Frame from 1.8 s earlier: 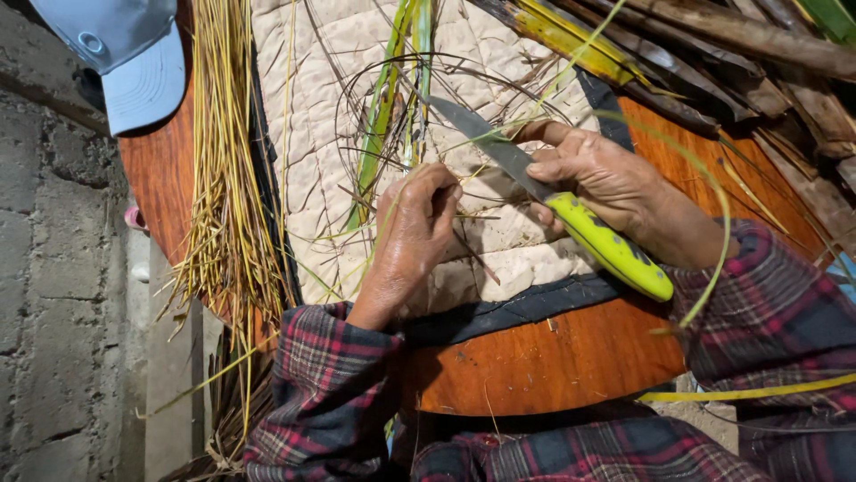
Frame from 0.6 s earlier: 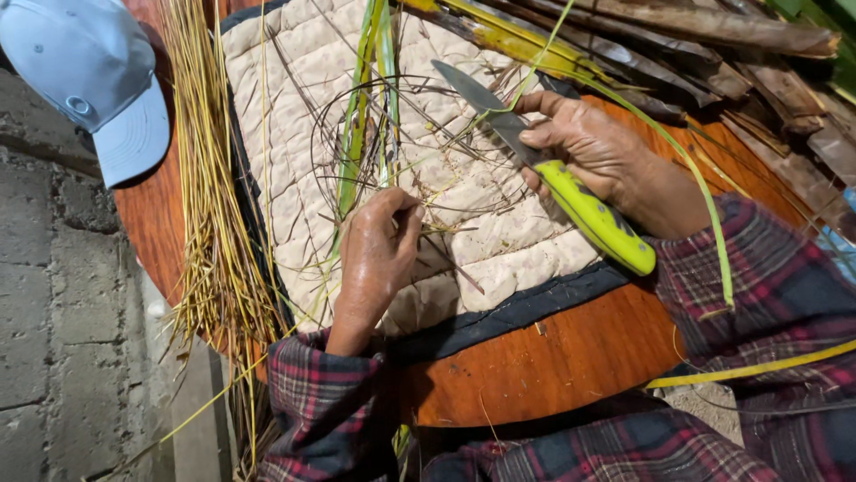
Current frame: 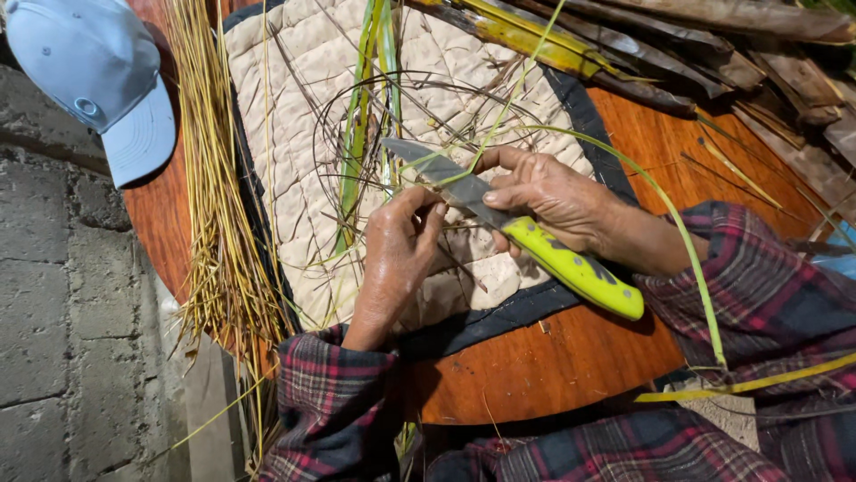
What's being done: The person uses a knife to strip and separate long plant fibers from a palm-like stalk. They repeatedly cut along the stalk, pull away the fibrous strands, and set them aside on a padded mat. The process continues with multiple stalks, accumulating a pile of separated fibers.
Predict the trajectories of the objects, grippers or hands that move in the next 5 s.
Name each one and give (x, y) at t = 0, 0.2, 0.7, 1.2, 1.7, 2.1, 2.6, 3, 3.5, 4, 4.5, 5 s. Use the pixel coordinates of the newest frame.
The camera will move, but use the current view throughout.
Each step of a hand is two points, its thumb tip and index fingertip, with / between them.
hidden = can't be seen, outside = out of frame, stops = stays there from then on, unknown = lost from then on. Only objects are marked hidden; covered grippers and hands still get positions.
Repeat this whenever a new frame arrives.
knife with lime-green handle: (511, 226) (513, 227) (529, 194) (530, 191) (518, 244) (524, 249) (518, 239) (516, 231) (517, 228) (512, 237) (516, 222) (534, 195)
long thin yellow-green palm strip: (439, 185) (440, 185) (443, 194) (439, 192) (414, 196) (385, 182) (412, 190) (423, 192) (428, 193) (432, 197) stops
left hand: (437, 205)/(443, 207) (434, 204)/(441, 208) (433, 208)/(433, 214) (428, 201)/(429, 214) (408, 199)/(405, 204) (373, 187)/(379, 176) (413, 199)/(409, 195) (420, 193)/(427, 199) (426, 202)/(426, 200) (427, 200)/(427, 212) (429, 203)/(422, 218) (426, 203)/(420, 220)
right hand: (481, 200)/(466, 172) (478, 204)/(462, 174) (496, 170)/(485, 144) (502, 168)/(496, 139) (480, 227)/(455, 205) (486, 229)/(466, 220) (481, 220)/(447, 185) (483, 210)/(449, 176) (486, 201)/(455, 162) (477, 220)/(457, 190) (482, 201)/(468, 178) (502, 176)/(493, 145)

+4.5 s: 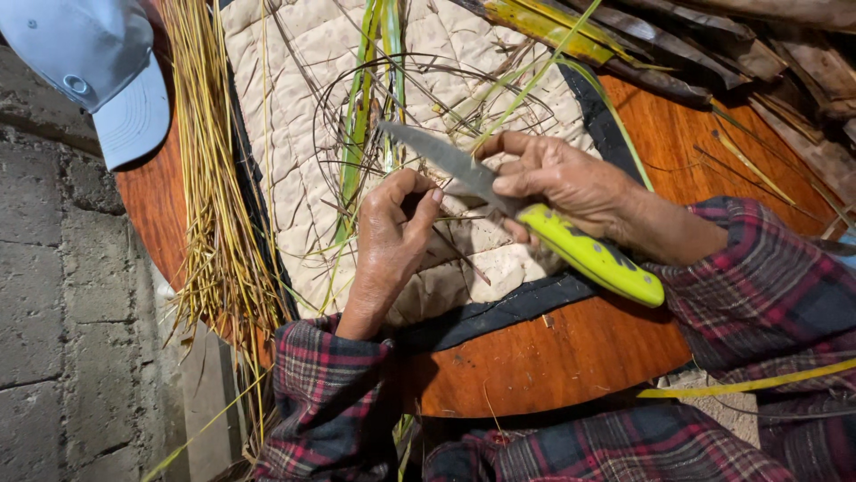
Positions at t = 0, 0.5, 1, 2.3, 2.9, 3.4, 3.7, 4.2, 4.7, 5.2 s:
knife with lime-green handle: (524, 213) (543, 186) (558, 154) (524, 223) (537, 200) (570, 137) (543, 192) (536, 224) (532, 238) (538, 235)
long thin yellow-green palm strip: (443, 185) (441, 183) (436, 186) (447, 188) (450, 184) (444, 187) (439, 184) (393, 167) (384, 171) (385, 166)
left hand: (435, 192)/(427, 207) (431, 192)/(424, 208) (428, 192)/(422, 206) (458, 184)/(461, 199) (446, 194)/(441, 216) (440, 196)/(435, 216) (430, 186)/(429, 201) (393, 167)/(397, 183) (388, 171)/(392, 176) (383, 162)/(384, 176)
right hand: (491, 190)/(476, 166) (511, 165)/(502, 132) (533, 123)/(523, 94) (489, 201)/(468, 172) (506, 179)/(488, 150) (546, 111)/(546, 76) (511, 170)/(484, 139) (496, 206)/(479, 194) (492, 216)/(479, 208) (500, 216)/(484, 207)

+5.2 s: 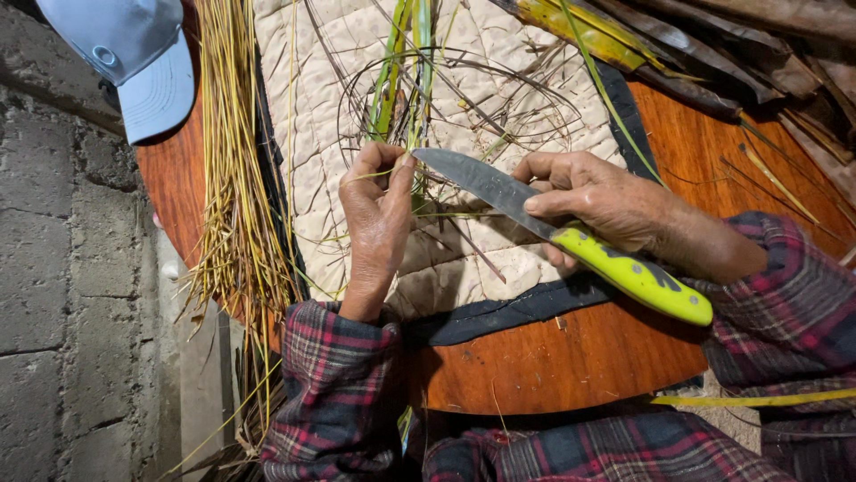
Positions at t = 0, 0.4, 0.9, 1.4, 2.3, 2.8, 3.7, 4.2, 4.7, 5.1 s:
knife with lime-green handle: (560, 236) (554, 233) (548, 228) (558, 217) (598, 149) (573, 174) (537, 238) (558, 214) (593, 155) (555, 222)
long thin yellow-green palm strip: (411, 157) (437, 168) (464, 180) (470, 181) (466, 186) (474, 182) (465, 186) (475, 181) stops
left hand: (408, 153)/(409, 167) (431, 170)/(424, 186) (468, 175)/(466, 190) (466, 184)/(465, 196) (459, 190)/(451, 205) (470, 189)/(466, 200) (467, 192)/(466, 201) (470, 185)/(462, 204) (463, 189)/(452, 205) (464, 187)/(455, 197)
right hand: (523, 214)/(507, 204) (520, 209)/(486, 171) (520, 204)/(485, 167) (528, 196)/(494, 161) (574, 119)/(557, 79) (552, 139)/(538, 106) (506, 214)/(481, 170) (519, 183)/(502, 157) (569, 124)/(563, 94) (520, 193)/(511, 176)

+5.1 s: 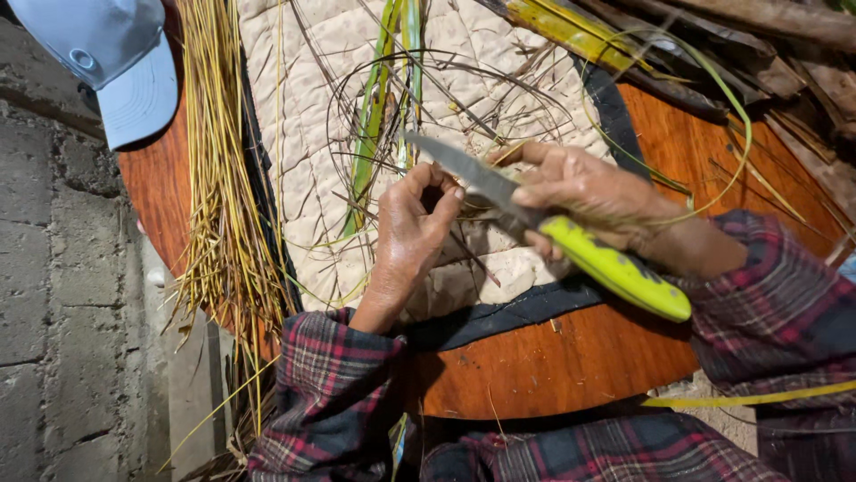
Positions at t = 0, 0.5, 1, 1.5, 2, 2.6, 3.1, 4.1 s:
knife with lime-green handle: (548, 225) (541, 230) (544, 227) (551, 217) (566, 196) (600, 154) (570, 193) (625, 113)
right hand: (513, 197)/(503, 179) (516, 208)/(482, 178) (517, 204)/(487, 168) (516, 197)/(492, 165) (532, 170)/(507, 141) (569, 123)/(548, 91) (537, 166)/(501, 106) (592, 94)/(595, 6)

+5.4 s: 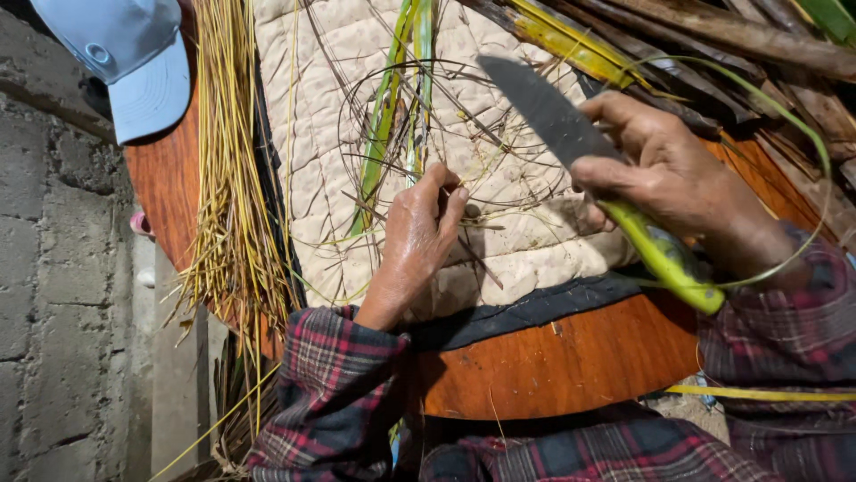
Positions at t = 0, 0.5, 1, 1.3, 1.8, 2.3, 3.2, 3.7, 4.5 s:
knife with lime-green handle: (605, 191) (533, 246) (598, 141) (540, 241) (618, 133) (570, 188) (572, 194) (570, 192) (583, 173)
long thin yellow-green palm strip: (464, 187) (451, 186) (464, 184) (458, 185) (460, 180) (462, 177) (448, 167) (453, 164) (440, 132)
left hand: (462, 189)/(455, 193) (451, 194)/(444, 208) (457, 190)/(452, 199) (450, 191)/(448, 204) (453, 188)/(451, 192) (456, 187)/(456, 193) (428, 179)/(444, 179) (425, 179)/(442, 167) (442, 172)/(439, 122)
right hand: (578, 167)/(560, 137) (491, 228)/(463, 184) (583, 99)/(570, 50) (503, 215)/(470, 166) (607, 79)/(607, 33) (536, 162)/(520, 102) (542, 162)/(519, 113) (544, 160)/(521, 116) (560, 131)/(549, 97)

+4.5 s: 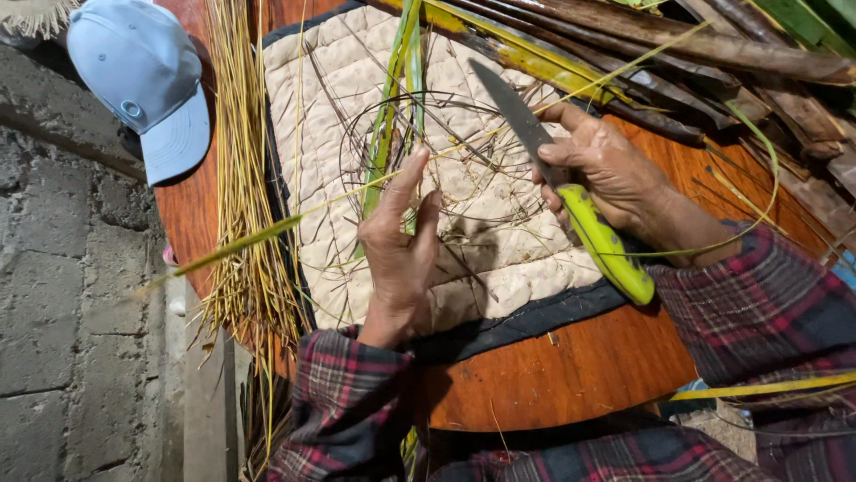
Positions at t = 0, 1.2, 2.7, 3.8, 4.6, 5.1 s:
knife with lime-green handle: (566, 187) (550, 218) (543, 227) (538, 238) (558, 198) (560, 195)
long thin yellow-green palm strip: (425, 159) (294, 179) (364, 188) (411, 183) (442, 198) (444, 203)
left hand: (431, 195)/(423, 151) (289, 191)/(296, 164) (371, 198)/(360, 167) (394, 205)/(401, 202) (422, 217)/(431, 214) (436, 213)/(434, 229)
right hand: (539, 151)/(529, 119) (518, 197)/(500, 174) (520, 198)/(497, 172) (509, 212)/(482, 185) (536, 162)/(517, 134) (533, 166)/(523, 132)

